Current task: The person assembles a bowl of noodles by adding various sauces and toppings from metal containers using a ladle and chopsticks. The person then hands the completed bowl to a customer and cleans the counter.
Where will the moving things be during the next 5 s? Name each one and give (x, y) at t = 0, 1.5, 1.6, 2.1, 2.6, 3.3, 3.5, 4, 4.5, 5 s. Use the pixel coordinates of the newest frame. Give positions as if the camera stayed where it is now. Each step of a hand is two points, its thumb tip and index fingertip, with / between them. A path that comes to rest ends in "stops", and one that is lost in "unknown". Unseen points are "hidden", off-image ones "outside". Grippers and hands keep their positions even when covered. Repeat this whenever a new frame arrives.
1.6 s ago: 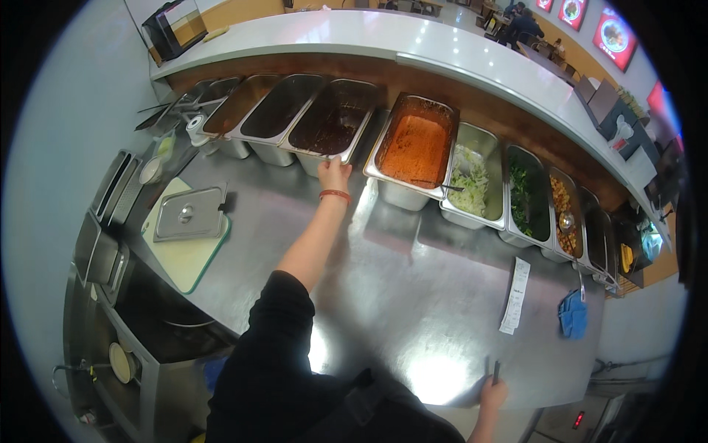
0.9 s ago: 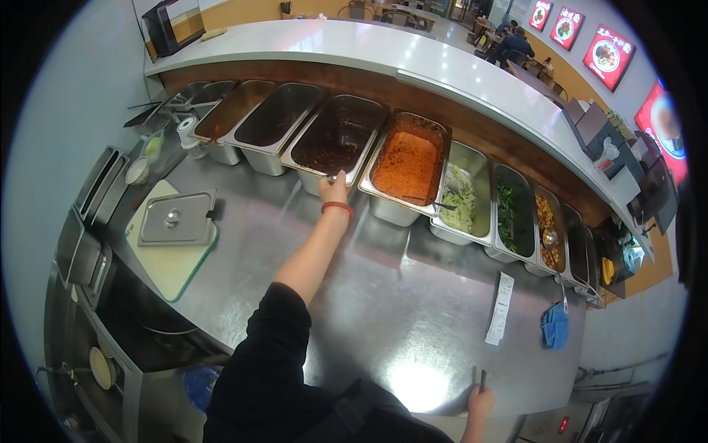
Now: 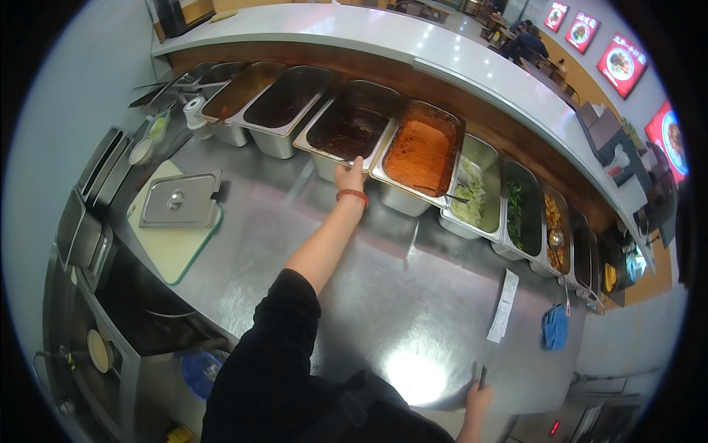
left hand: (360, 156)/(355, 156) (284, 127)/(281, 129) (285, 127)/(283, 129) (287, 128)/(286, 130) (259, 126)/(263, 133) (231, 117)/(227, 121) (234, 118)/(231, 118) (235, 118)/(234, 118) (237, 118)/(234, 118) (212, 136)/(218, 140)

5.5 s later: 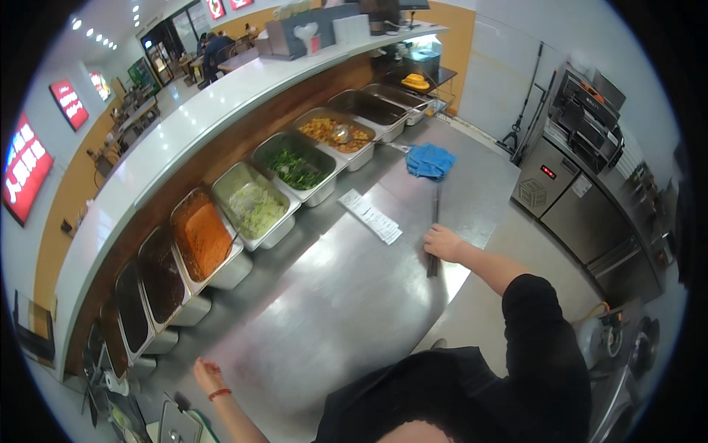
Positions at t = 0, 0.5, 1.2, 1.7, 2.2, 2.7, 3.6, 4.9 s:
pair of long dark chopsticks: (434, 239) (440, 221) (440, 221) (440, 221) (440, 221) hidden hidden hidden
blue cleaning cloth: (429, 162) (429, 162) (434, 159) (422, 160) (433, 156) (452, 151) (445, 162) hidden
left hand: (196, 361)/(198, 357) (399, 260)/(398, 260) (437, 185)/(428, 168) (402, 162)/(400, 156) (409, 146)/(399, 141) (419, 144)/(412, 140) (409, 148)/(400, 142) (540, 222)/(538, 224)
right hand: (435, 251)/(435, 251) (499, 291)/(504, 273) (520, 341)/(521, 336) (533, 314)/(532, 314) (531, 315)/(528, 317) (542, 312)/(541, 314) (542, 322)/(540, 325) (576, 299)/(574, 303)

